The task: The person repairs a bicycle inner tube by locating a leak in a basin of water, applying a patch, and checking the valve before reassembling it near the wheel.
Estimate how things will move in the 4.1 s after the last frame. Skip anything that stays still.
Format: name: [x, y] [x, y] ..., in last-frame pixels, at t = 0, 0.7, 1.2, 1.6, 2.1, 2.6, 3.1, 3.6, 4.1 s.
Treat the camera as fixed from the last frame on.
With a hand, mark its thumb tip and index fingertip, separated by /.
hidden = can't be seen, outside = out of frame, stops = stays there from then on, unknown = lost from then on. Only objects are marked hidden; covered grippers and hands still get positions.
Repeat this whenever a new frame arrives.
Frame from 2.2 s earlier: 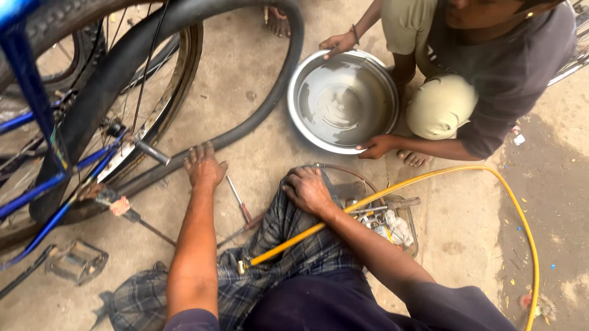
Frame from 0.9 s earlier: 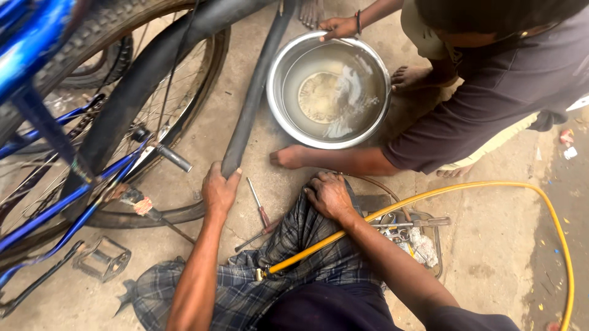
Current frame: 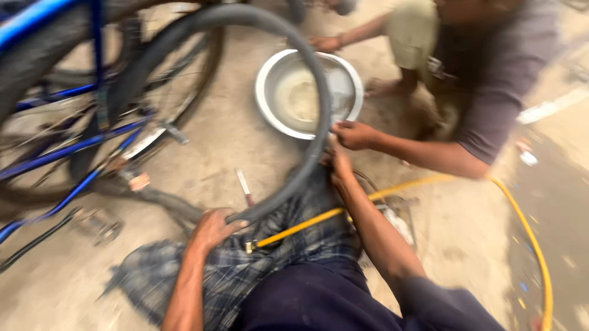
black bicycle inner tube: [324, 101] [245, 113] [155, 109] [211, 138] [225, 160] [198, 184] [228, 122] [192, 163] [196, 195]
yellow air hose with brass nozzle: [419, 181] [419, 181] [438, 174] [409, 166] [394, 176] [377, 200] [404, 208] [404, 193] [397, 196]
left hand: [246, 223]/[234, 222] [221, 174]/[181, 127] [152, 175]/[131, 152] [214, 198]/[195, 173] [225, 208]/[205, 177] [211, 226]/[180, 196] [236, 149]/[215, 137] [204, 174]/[203, 164] [196, 169]/[200, 158]
right hand: [329, 136]/[326, 139] [199, 285]/[221, 262] [259, 264]/[253, 239] [265, 253]/[258, 238] [263, 241]/[263, 233] [229, 279]/[214, 268] [211, 314]/[200, 306] [236, 183]/[235, 167] [215, 161]/[211, 156]

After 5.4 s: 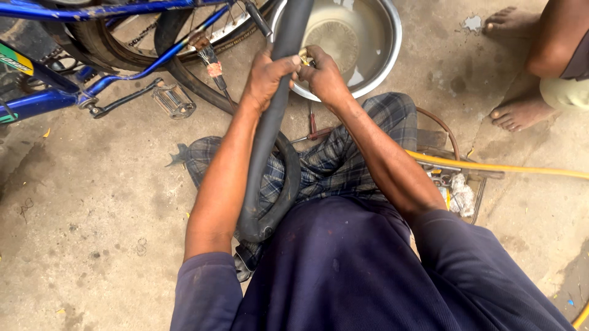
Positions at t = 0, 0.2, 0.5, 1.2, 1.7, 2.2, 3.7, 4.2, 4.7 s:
black bicycle inner tube: [276, 106] [274, 105] [272, 110] [301, 138] [310, 112] [341, 89] [314, 65] [318, 68] [319, 64]
yellow air hose with brass nozzle: [492, 167] [489, 169] [495, 170] [460, 148] stops
left hand: [297, 59]/[295, 50] [298, 60]/[297, 52] [299, 68]/[295, 58] [253, 244]/[269, 215] [290, 132]/[320, 101] [285, 145]/[276, 121] [271, 79]/[274, 60] [282, 83]/[280, 69] [285, 80]/[277, 63]
right hand: [297, 65]/[297, 55] [299, 67]/[297, 59] [301, 76]/[300, 65] [356, 87]/[351, 80] [320, 137]/[301, 76] [412, 61]/[435, 39] [364, 68]/[366, 62] stops

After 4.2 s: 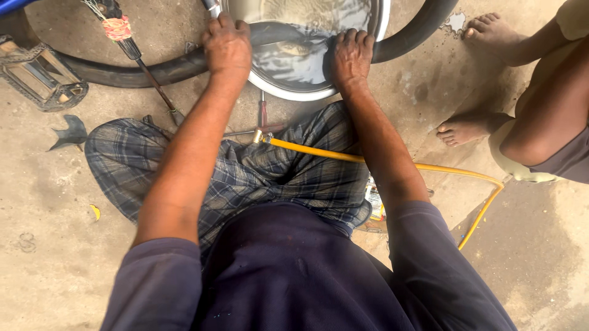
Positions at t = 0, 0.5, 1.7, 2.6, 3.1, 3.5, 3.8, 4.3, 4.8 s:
black bicycle inner tube: [287, 34] [290, 29] [301, 34] [296, 38] [296, 40] [296, 40] [295, 39] [296, 37] [287, 36]
left hand: [236, 45]/[234, 23] [242, 42]/[232, 15] [245, 37]/[240, 21] [250, 43]/[247, 30] [251, 43]/[246, 28] [250, 45]/[246, 27] [250, 46]/[245, 26] [251, 39]/[246, 24] [252, 47]/[249, 23]
right hand: [338, 50]/[346, 42] [341, 45]/[346, 37] [347, 55]/[364, 38] [336, 48]/[339, 39] [337, 47]/[339, 39] [339, 46]/[341, 38] [340, 46]/[341, 39] [338, 45]/[340, 36] [312, 54]/[327, 19]

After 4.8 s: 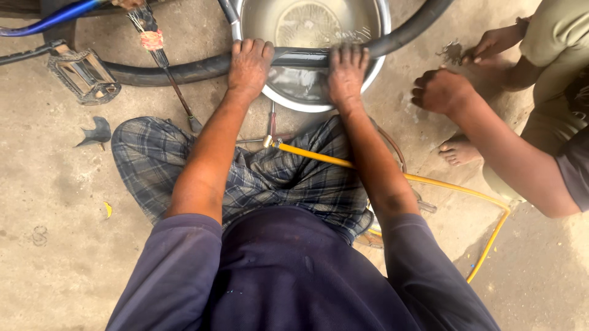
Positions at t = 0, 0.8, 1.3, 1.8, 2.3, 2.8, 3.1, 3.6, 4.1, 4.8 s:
black bicycle inner tube: [300, 57] [306, 59] [316, 56] [316, 54] [317, 60] [319, 53] stops
left hand: [268, 65]/[267, 44] [234, 76]/[263, 54] [270, 73]/[270, 49] [266, 75]/[267, 50] [271, 68]/[273, 48] [270, 77]/[274, 49] stops
right hand: [321, 73]/[336, 43] [354, 74]/[371, 59] [347, 68]/[368, 58] [346, 67]/[368, 58] [347, 66]/[369, 56] [352, 65]/[374, 56] stops

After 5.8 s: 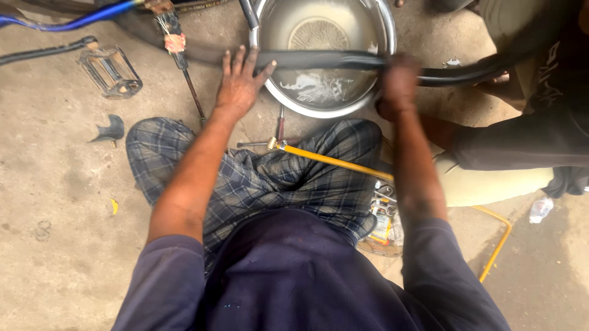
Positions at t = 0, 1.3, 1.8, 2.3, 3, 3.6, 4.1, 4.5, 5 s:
black bicycle inner tube: [327, 60] [329, 56] [328, 56] [329, 52] [330, 73] stops
left hand: [245, 81]/[275, 62] [276, 69]/[282, 45] [274, 70]/[284, 45] [282, 65]/[288, 44] [262, 120]/[262, 93] [238, 140]/[233, 116] [234, 141]/[232, 113] stops
right hand: [379, 69]/[381, 58] [368, 67]/[372, 65] [359, 70]/[372, 68] [358, 70]/[374, 66] [427, 90]/[456, 84] [439, 100]/[468, 95] [409, 106]/[435, 107] [386, 115]/[404, 113] [378, 103]/[414, 84]

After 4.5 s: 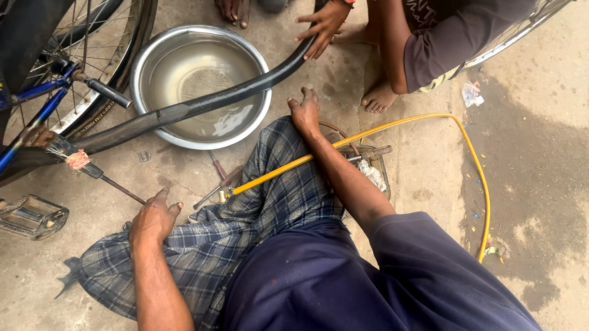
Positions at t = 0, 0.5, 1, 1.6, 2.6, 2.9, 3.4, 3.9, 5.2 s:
black bicycle inner tube: [221, 98] [221, 98] [221, 98] [221, 98] [221, 98] [218, 121] [273, 111] [231, 132] [214, 113]
left hand: [180, 205]/[165, 189] [183, 206]/[167, 189] [181, 203]/[166, 186] [184, 203]/[169, 188] outside [25, 148]/outside [38, 147]/[3, 152] [4, 221]/outside [156, 160]/[146, 140]
right hand: [291, 100]/[305, 88] [266, 95]/[276, 63] [270, 39]/[286, 3] [298, 74]/[309, 64] [368, 54]/[346, 51] [268, 102]/[270, 90] [229, 144]/[225, 118] [246, 141]/[244, 119] [236, 110]/[246, 95]

